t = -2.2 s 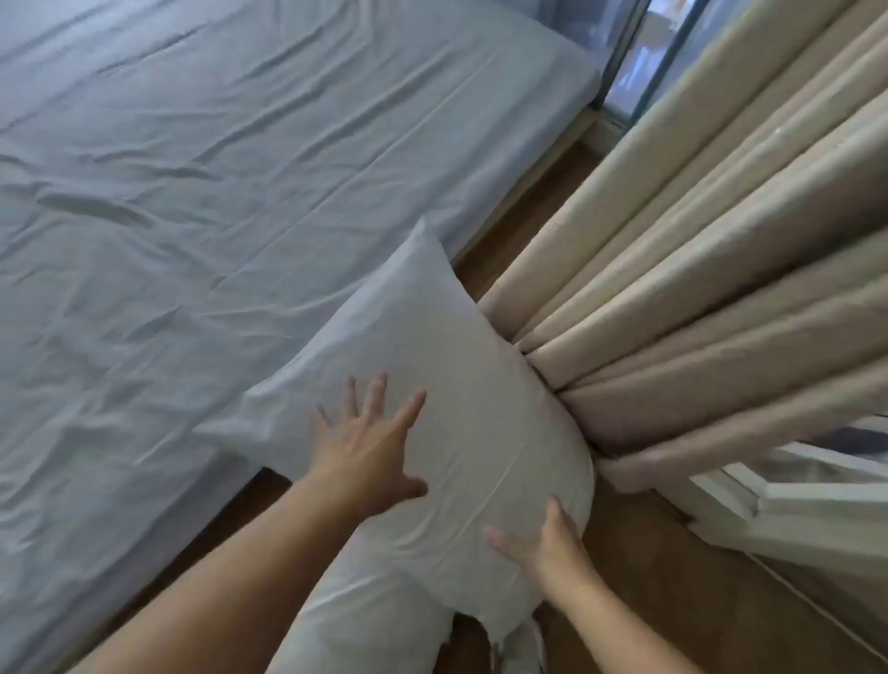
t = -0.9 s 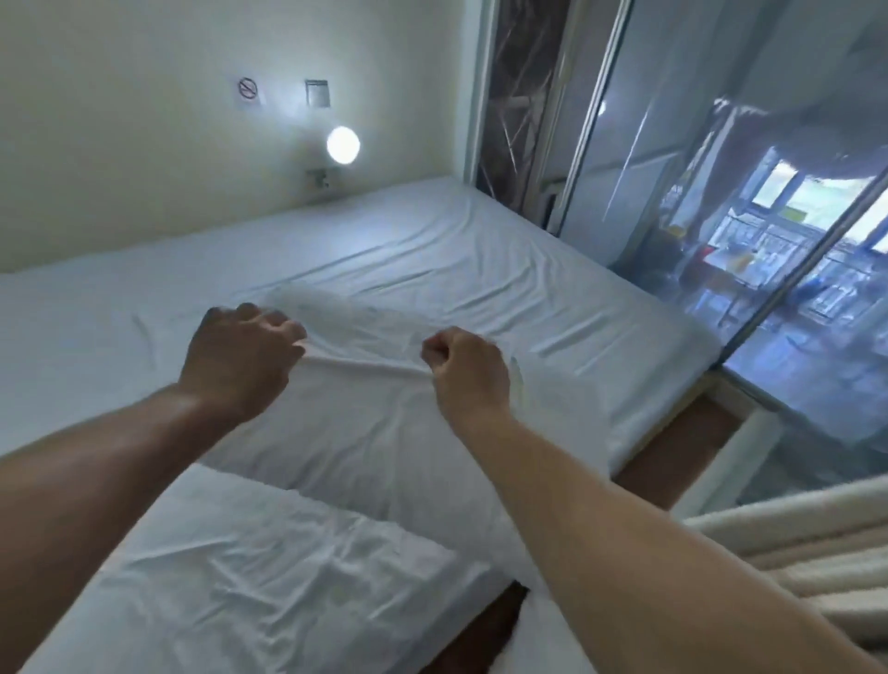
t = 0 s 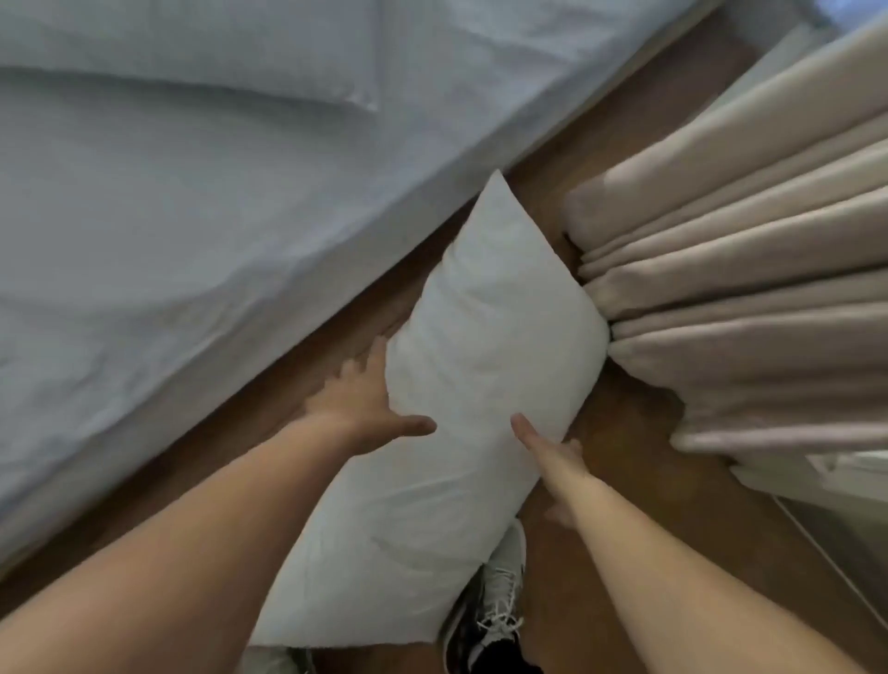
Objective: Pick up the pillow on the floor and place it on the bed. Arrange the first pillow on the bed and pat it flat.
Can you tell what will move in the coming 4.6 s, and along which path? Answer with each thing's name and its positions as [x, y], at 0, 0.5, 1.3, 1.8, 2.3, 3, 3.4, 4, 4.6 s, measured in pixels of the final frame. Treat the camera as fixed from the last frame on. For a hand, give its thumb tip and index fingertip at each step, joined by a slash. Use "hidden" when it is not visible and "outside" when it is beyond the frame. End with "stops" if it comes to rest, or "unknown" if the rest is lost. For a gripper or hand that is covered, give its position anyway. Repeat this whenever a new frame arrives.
white pillow: [444, 438] [479, 422] hidden outside outside outside outside outside hidden
left hand: [441, 425]/[387, 335] [456, 396]/[421, 361] unknown
right hand: [507, 414]/[564, 437] [542, 421]/[541, 442] unknown

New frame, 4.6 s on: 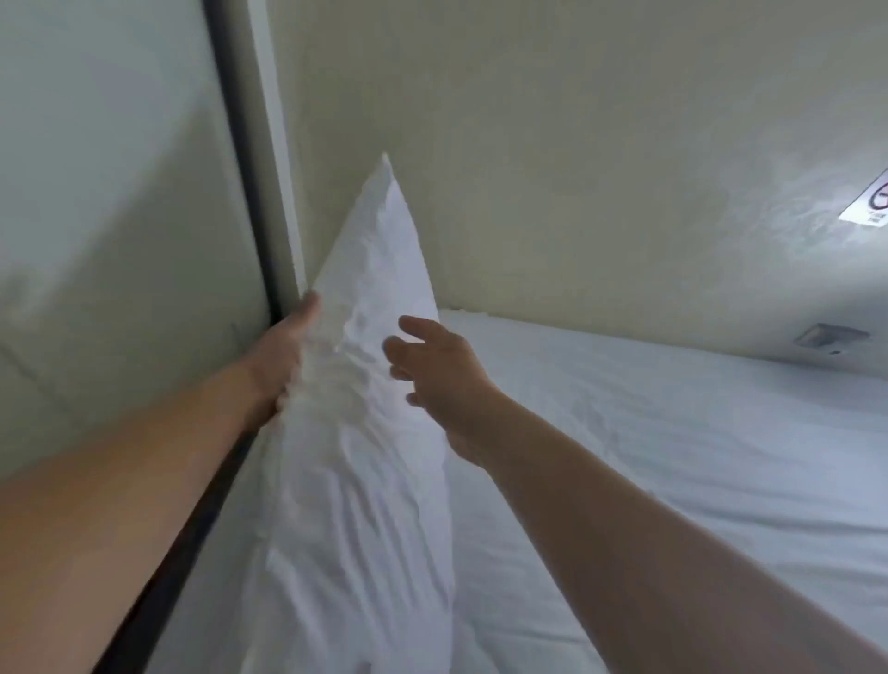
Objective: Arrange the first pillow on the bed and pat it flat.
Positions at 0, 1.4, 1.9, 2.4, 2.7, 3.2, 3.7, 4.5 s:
white pillow: [361, 445] [425, 521] [455, 531] [447, 560] [449, 559] [441, 579] [437, 538] [433, 469]
left hand: [324, 294]/[356, 336] [368, 492]/[298, 462] [399, 594]/[371, 616] [481, 517]/[464, 466] [473, 536]/[457, 458] [435, 448]/[404, 473] [372, 507]/[352, 520] [367, 489]/[303, 471]
right hand: [379, 348]/[396, 329] [520, 521]/[552, 542] [548, 500]/[551, 504] [577, 521]/[591, 493] [489, 654]/outside [565, 510]/[568, 514] [515, 553]/[548, 575] [520, 485]/[539, 514]

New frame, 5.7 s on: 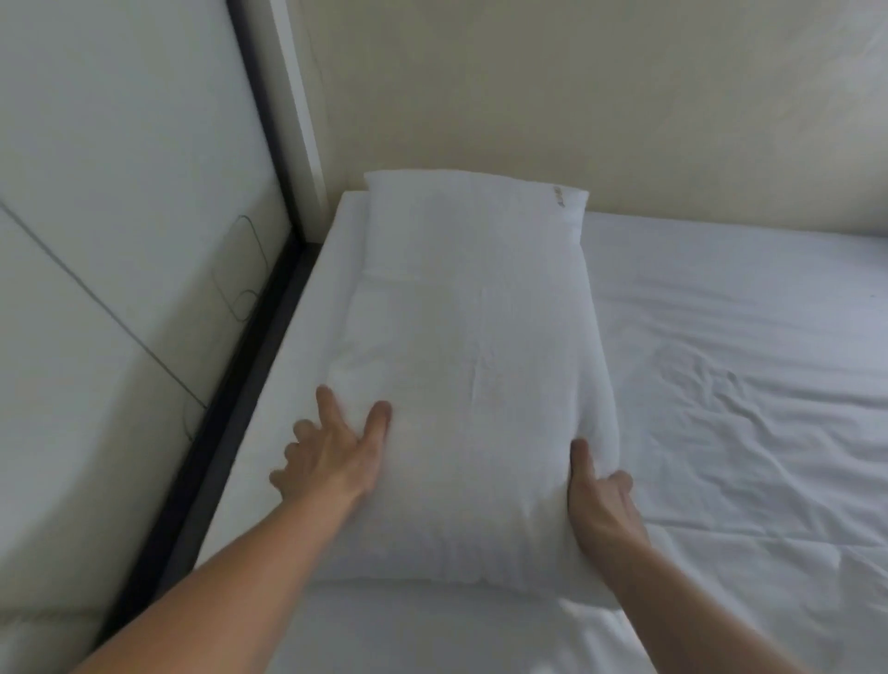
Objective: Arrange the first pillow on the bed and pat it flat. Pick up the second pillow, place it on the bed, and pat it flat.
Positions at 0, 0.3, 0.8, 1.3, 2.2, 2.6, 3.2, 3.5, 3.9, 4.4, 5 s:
white pillow: [472, 382] [480, 400] stops
left hand: [381, 401]/[322, 384] [382, 371]/[340, 329] [345, 489]/[308, 446] outside unknown
right hand: [579, 441]/[608, 485] [569, 391]/[621, 366] [664, 524]/[676, 472] outside unknown

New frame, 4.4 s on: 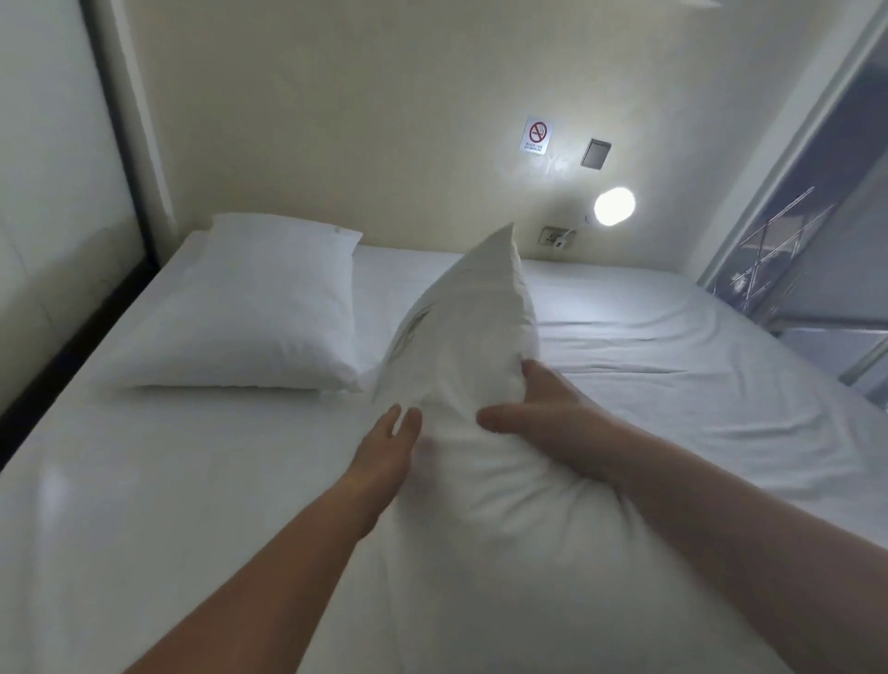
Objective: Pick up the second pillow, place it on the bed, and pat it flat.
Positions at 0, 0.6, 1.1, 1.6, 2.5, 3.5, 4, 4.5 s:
white pillow: [506, 479] [237, 573] [242, 554] [117, 669] outside outside outside outside
left hand: [416, 405]/[401, 401] [131, 558]/[109, 565] [117, 611]/[33, 624] outside outside outside outside outside
right hand: [479, 418]/[495, 379] [444, 550]/[454, 561] [335, 571]/[366, 570] outside/[314, 659] [161, 616]/[245, 512] outside outside outside

